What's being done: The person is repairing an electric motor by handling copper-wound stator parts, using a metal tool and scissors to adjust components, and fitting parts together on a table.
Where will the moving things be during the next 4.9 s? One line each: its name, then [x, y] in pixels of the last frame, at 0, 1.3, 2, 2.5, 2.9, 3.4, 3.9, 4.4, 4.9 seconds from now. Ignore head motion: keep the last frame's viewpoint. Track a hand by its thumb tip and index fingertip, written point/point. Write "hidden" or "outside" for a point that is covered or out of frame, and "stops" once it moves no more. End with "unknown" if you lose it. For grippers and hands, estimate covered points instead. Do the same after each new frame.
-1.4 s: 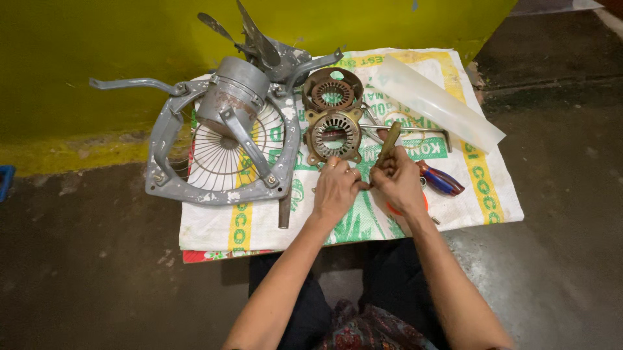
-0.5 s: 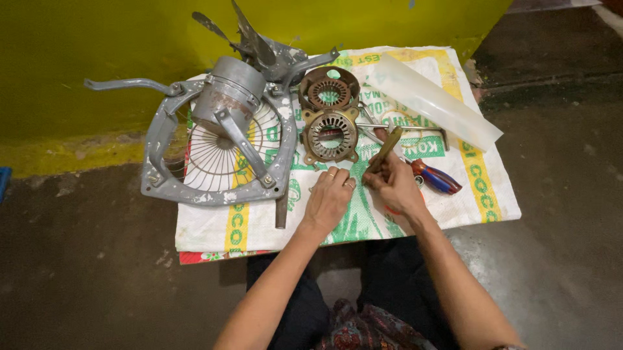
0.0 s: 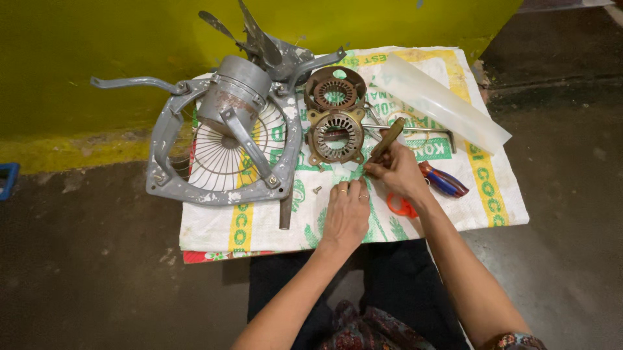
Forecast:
olive-brown handled metal knife tool: [385, 144] [379, 149] [380, 146] [374, 148] [373, 150] [401, 153] [396, 171] [393, 179] [392, 183]
left hand: [359, 203]/[361, 180] [363, 202]/[360, 193] [364, 202]/[361, 190] [359, 205]/[358, 191] [362, 202]/[360, 191] [345, 191]/[353, 176] [352, 185]/[359, 175] stops
right hand: [368, 167]/[374, 153] [362, 180]/[367, 170] [361, 177]/[364, 168] [362, 179]/[360, 171] [360, 176]/[360, 172] [373, 169]/[378, 166] [369, 175]/[372, 177] [366, 179]/[369, 180] [370, 181]/[368, 180]

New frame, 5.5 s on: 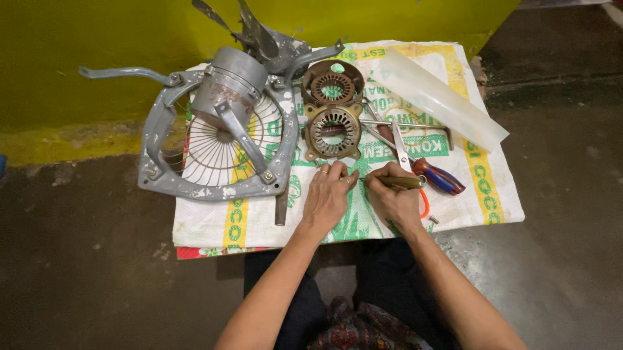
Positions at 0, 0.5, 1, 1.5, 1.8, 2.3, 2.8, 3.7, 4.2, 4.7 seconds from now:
olive-brown handled metal knife tool: [395, 181] [393, 185] [393, 185] [393, 185] [392, 184] [395, 150] [389, 137] stops
left hand: [345, 183]/[356, 173] [348, 182]/[357, 174] [346, 183]/[357, 175] [345, 183]/[356, 176] [355, 185]/[358, 172] [353, 186]/[356, 182] [345, 165]/[348, 164] [351, 162]/[351, 162] [346, 165]/[344, 168] [348, 166]/[345, 169]
right hand: [370, 178]/[371, 180] [368, 181]/[369, 181] [369, 182]/[369, 181] [369, 183]/[370, 183] [368, 182]/[370, 183] [378, 172]/[387, 170] [364, 178]/[372, 168] [350, 179]/[353, 167] [348, 180]/[354, 165] [353, 180]/[355, 175]

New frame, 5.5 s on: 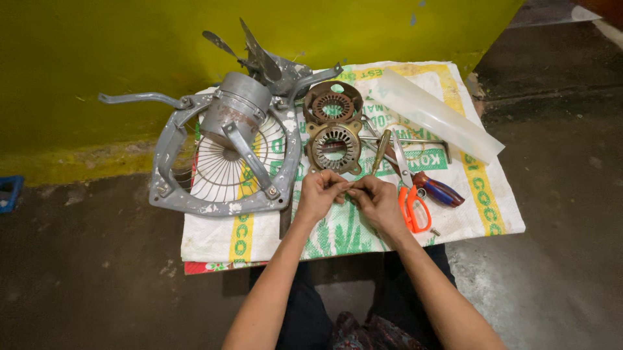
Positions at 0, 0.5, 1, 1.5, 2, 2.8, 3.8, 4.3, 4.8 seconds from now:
slotted stator with brass-coloured four-lug frame: [334, 149] [334, 149] [339, 149] [341, 151] [346, 154] [340, 149] [340, 149] [333, 156] [334, 158]
small translucent plastic insulation strip: [349, 185] [348, 179] [343, 182] [345, 181] [344, 181] [352, 176] [351, 177] [355, 164] hidden
left hand: [347, 183]/[347, 184] [347, 180]/[345, 182] [355, 133]/[346, 112] [363, 127]/[356, 117] [375, 133]/[359, 125] [354, 114]/[339, 118] [354, 127]/[354, 126] [358, 123]/[344, 131] [355, 123]/[343, 128]
right hand: [352, 191]/[351, 190] [349, 186]/[348, 186] [352, 185]/[352, 186] [352, 185]/[353, 186] [351, 185]/[351, 181] [359, 178]/[360, 179] [358, 178]/[359, 180] [359, 167]/[363, 166] [350, 173]/[352, 168]

